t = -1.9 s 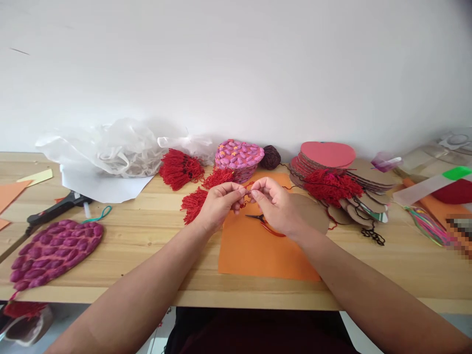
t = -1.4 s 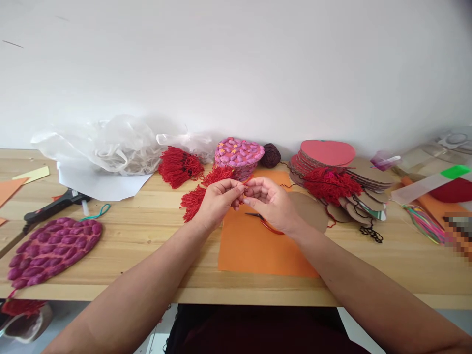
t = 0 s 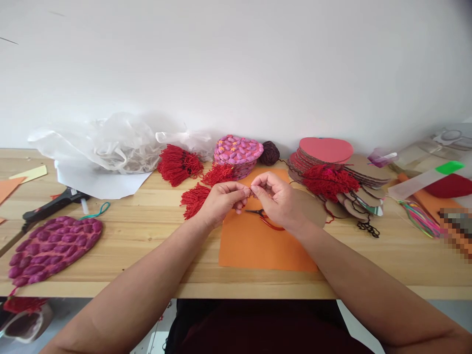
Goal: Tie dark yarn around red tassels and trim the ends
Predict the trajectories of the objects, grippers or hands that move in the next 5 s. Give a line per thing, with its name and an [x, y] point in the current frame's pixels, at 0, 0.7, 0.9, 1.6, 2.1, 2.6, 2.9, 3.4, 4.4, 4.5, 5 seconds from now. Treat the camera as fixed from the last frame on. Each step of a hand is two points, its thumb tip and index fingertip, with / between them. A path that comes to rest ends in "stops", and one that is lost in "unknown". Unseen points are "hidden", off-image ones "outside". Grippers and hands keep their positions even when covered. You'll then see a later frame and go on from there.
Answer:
left hand: [254, 191]/[249, 197] [253, 189]/[253, 195] [255, 191]/[252, 195] [251, 191]/[247, 195] [254, 193]/[251, 196] [252, 194]/[248, 197] [248, 186]/[244, 189] [246, 183]/[241, 187] [249, 186]/[245, 191] [248, 186]/[244, 191] [253, 188]/[249, 191]
right hand: [254, 186]/[254, 188] [255, 183]/[257, 186] [255, 183]/[257, 186] [248, 191]/[246, 187] [253, 189]/[253, 191] [251, 188]/[252, 190] [249, 190]/[253, 196] [252, 195]/[253, 201] [252, 190]/[250, 184] [253, 190]/[249, 183] [251, 183]/[253, 186]

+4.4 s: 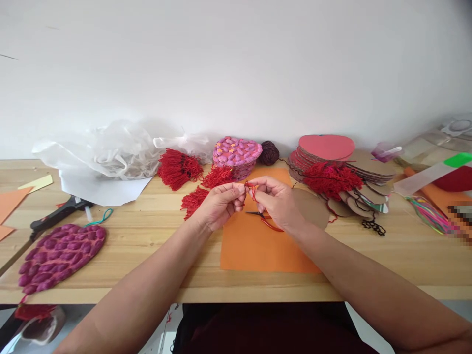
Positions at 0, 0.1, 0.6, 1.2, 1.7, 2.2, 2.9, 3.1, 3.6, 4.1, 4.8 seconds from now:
short red yarn strand: [249, 189] [249, 189] [252, 190] [248, 189] [243, 193] [255, 198] [248, 187] [250, 187] [249, 188] [243, 190] [249, 189]
dark yarn strand: [294, 185] [294, 185] [294, 185] [288, 188] [289, 188] [297, 186] [287, 191] stops
left hand: [248, 189]/[245, 193] [247, 188]/[243, 194] [252, 190]/[248, 193] [242, 188]/[242, 189] [237, 192]/[241, 193] [251, 199]/[251, 200] [240, 189]/[242, 189] [242, 191]/[244, 191] [241, 190]/[244, 190] [235, 189]/[239, 189] [240, 187]/[241, 187]
right hand: [251, 192]/[249, 186] [252, 192]/[249, 185] [250, 185]/[252, 188] [253, 180]/[250, 192] [247, 199]/[249, 206] [252, 193]/[256, 194] [245, 190]/[251, 190] [248, 187]/[254, 189] [248, 187]/[253, 190] [243, 198]/[247, 200] [246, 201]/[253, 197]

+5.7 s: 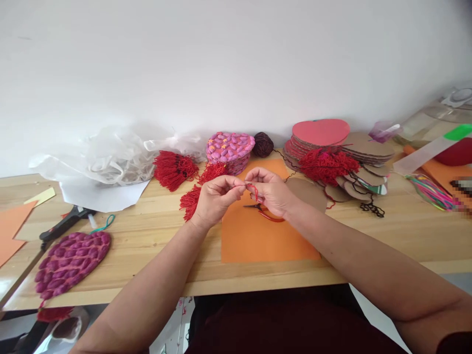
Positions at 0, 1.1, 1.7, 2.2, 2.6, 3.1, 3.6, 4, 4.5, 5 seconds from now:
short red yarn strand: [251, 190] [244, 183] [242, 188] [244, 181] [244, 181] [245, 181] [239, 184] [249, 189] [243, 182] [247, 192]
left hand: [244, 188]/[242, 188] [238, 183]/[237, 184] [237, 191]/[241, 191] [235, 183]/[236, 183] [235, 185]/[237, 184] [237, 186]/[240, 186] [232, 185]/[236, 185] [244, 190]/[242, 190] [233, 182]/[235, 182] [244, 194]/[245, 195]
right hand: [244, 184]/[249, 181] [245, 176]/[252, 183] [243, 188]/[246, 190] [241, 192]/[246, 186] [240, 184]/[248, 185] [240, 182]/[249, 184] [238, 191]/[242, 196] [244, 183]/[250, 184] [236, 191]/[244, 193] [246, 184]/[250, 188]

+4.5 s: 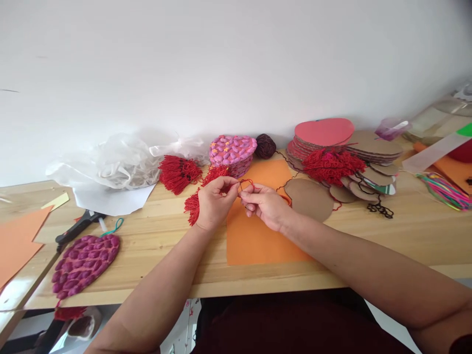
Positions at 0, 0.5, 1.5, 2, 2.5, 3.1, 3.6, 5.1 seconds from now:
short red yarn strand: [246, 185] [250, 194] [250, 187] [249, 189] [246, 188] [239, 188] [241, 191] [242, 183]
dark yarn strand: [282, 187] [291, 179] [286, 182] [287, 182] [285, 183] [289, 179] [288, 179] [283, 185]
left hand: [236, 185]/[238, 185] [247, 197]/[248, 198] [246, 188]/[244, 190] [250, 191]/[243, 191] [245, 191]/[244, 190] [238, 183]/[235, 188] stops
right hand: [239, 194]/[247, 196] [248, 187]/[253, 191] [244, 183]/[250, 185] [243, 183]/[249, 188] [242, 185]/[242, 190] [244, 188]/[244, 191] [243, 193]/[244, 194] [239, 191]/[244, 195]

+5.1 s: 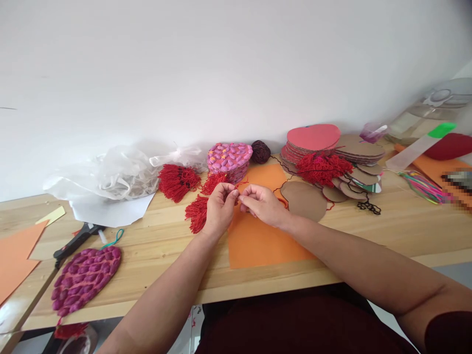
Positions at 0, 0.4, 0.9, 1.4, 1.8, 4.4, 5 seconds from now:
orange-handled scissors: [265, 210] [265, 210] [265, 210] [265, 210] [265, 210] [248, 214] [251, 205]
short red yarn strand: [240, 189] [240, 195] [240, 194] [239, 193] [238, 194] [222, 184] [233, 187]
dark yarn strand: [280, 189] [280, 189] [281, 187] [281, 186] [281, 188] [261, 182] [268, 185]
left hand: [240, 191]/[234, 191] [243, 191]/[235, 193] [241, 190]/[235, 193] [242, 191]/[236, 193] [240, 193]/[233, 192] [222, 183]/[221, 185] [231, 189]/[231, 190]
right hand: [238, 197]/[243, 200] [243, 194]/[248, 195] [243, 197]/[239, 195] [243, 195]/[243, 199] [239, 201]/[242, 203] [239, 210]/[246, 220] [247, 186]/[246, 216]

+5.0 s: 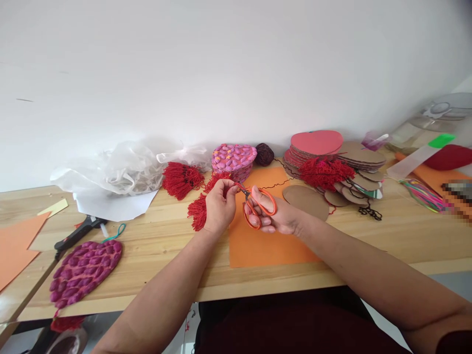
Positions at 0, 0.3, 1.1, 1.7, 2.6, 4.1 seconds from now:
orange-handled scissors: [255, 204] [257, 201] [264, 227] stops
short red yarn strand: [237, 187] [242, 189] [244, 192] [249, 192] [244, 193] [264, 192]
dark yarn strand: [272, 186] [274, 186] [282, 166] stops
left hand: [234, 188]/[235, 189] [237, 189]/[237, 190] [237, 189]/[237, 191] [243, 193]/[243, 195] [250, 193]/[247, 190] [261, 208]/[254, 211]
right hand: [252, 184]/[249, 214] [253, 184]/[253, 210] [260, 198]/[253, 195] [264, 187]/[261, 184] [244, 206]/[248, 212] [281, 174]/[283, 176]

